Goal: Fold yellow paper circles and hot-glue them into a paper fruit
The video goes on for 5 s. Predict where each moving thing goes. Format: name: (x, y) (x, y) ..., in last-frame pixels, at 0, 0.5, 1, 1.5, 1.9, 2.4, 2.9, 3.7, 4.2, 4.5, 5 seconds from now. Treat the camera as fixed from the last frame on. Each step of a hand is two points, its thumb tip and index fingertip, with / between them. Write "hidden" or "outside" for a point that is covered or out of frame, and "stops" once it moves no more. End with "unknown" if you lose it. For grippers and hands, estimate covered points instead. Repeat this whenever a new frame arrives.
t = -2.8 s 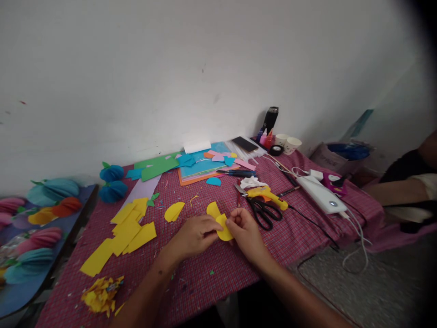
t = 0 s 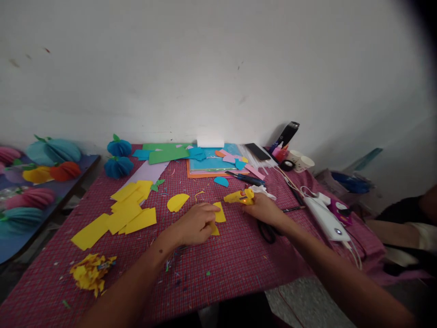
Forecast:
yellow hot glue gun: (242, 197) (242, 198) (242, 197) (242, 198) (242, 199) (243, 198) (242, 199) (243, 199) (243, 201) (245, 203) (250, 211)
right hand: (245, 207)/(241, 206) (247, 209)/(244, 208) (247, 209)/(244, 209) (247, 209)/(244, 210) (247, 211)/(244, 210) (248, 211)/(243, 210) (248, 210)/(244, 210) (248, 210)/(244, 211) (249, 212)/(245, 213) (251, 215)/(246, 213) (256, 224)/(251, 223)

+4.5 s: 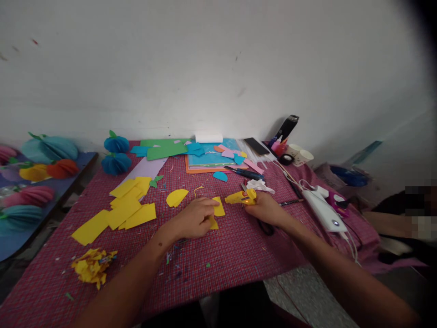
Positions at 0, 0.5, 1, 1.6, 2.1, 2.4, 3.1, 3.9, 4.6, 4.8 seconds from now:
yellow hot glue gun: (244, 197) (248, 204) (249, 206) (249, 206) (249, 207) (250, 207) (253, 208) (246, 203) stops
right hand: (249, 209)/(245, 207) (254, 218)/(249, 217) (255, 220)/(248, 218) (255, 220)/(250, 219) (257, 222)/(252, 222) (257, 222)/(251, 221) (257, 222)/(254, 221) (252, 216)/(245, 214) stops

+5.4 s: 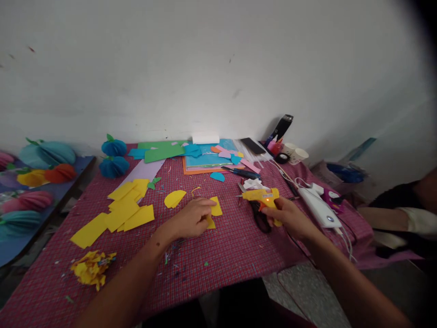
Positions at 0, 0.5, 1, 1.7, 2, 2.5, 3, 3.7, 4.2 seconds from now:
left hand: (204, 221)/(207, 225) (204, 213)/(207, 217) (211, 202)/(208, 203) (212, 202)/(209, 200) (214, 202)/(209, 201) (212, 203)/(209, 202) (212, 203)/(210, 202) (211, 204)/(210, 204) (209, 199)/(209, 200)
right hand: (262, 210)/(263, 210) (271, 204)/(275, 211) (235, 240)/(230, 239) (237, 240)/(233, 240) (237, 240)/(232, 240) (237, 240)/(233, 240) (229, 243)/(222, 233) (223, 232)/(216, 210) (221, 231)/(214, 212)

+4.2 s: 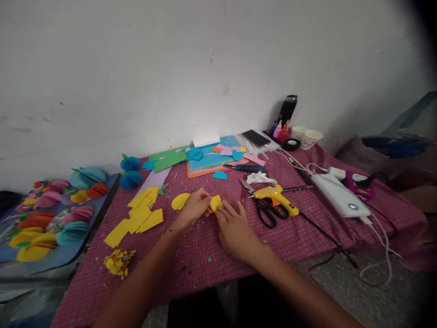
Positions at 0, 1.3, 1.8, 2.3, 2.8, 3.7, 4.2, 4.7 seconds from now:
left hand: (210, 199)/(210, 200) (207, 206)/(212, 202) (207, 207)/(213, 201) (207, 207)/(213, 200) (209, 201)/(214, 198) (216, 207)/(218, 207) (214, 208)/(219, 211) (211, 211)/(222, 212)
right hand: (221, 228)/(214, 210) (220, 229)/(213, 212) (220, 230)/(213, 213) (220, 230)/(213, 214) (219, 230)/(212, 214) (220, 231)/(212, 215) (222, 230)/(211, 220) (238, 238)/(231, 239)

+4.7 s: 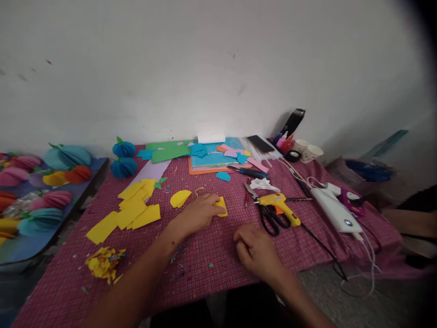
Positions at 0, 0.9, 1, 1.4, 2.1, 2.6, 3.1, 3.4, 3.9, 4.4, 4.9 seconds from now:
red pencil: (247, 197) (244, 199) (244, 199) (242, 201) (231, 187) (232, 192) (238, 194) (240, 201) (237, 201) (239, 204) (238, 205)
right hand: (242, 244)/(235, 245) (240, 188)/(237, 187) (237, 181)/(234, 178) (246, 201)/(244, 199) (227, 193)/(227, 193) (230, 195)/(228, 192) (233, 196)/(231, 190) (237, 205)/(234, 201) (234, 203)/(233, 202) (236, 204)/(236, 204) (237, 206)/(235, 206)

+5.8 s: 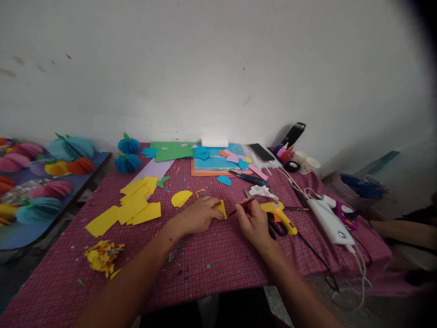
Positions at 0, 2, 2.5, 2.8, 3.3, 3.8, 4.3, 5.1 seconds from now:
yellow paper semicircle: (181, 198) (185, 195) (185, 196) (185, 196) (184, 196) (207, 198) (231, 212) (245, 210)
red pencil: (242, 205) (246, 207) (244, 206) (243, 206) (243, 205) (244, 204) (247, 201) (263, 203)
left hand: (213, 216)/(224, 220) (184, 201)/(183, 196) (179, 199)/(178, 202) (179, 195)/(176, 202) (179, 194)/(172, 202) (208, 196)/(206, 202) (224, 213)/(224, 213) (221, 218)/(226, 198)
right hand: (238, 207)/(239, 208) (240, 211)/(234, 206) (239, 211)/(233, 207) (238, 211)/(232, 207) (238, 211)/(232, 207) (236, 210)/(232, 206) (239, 215)/(238, 212) (252, 211)/(254, 206)

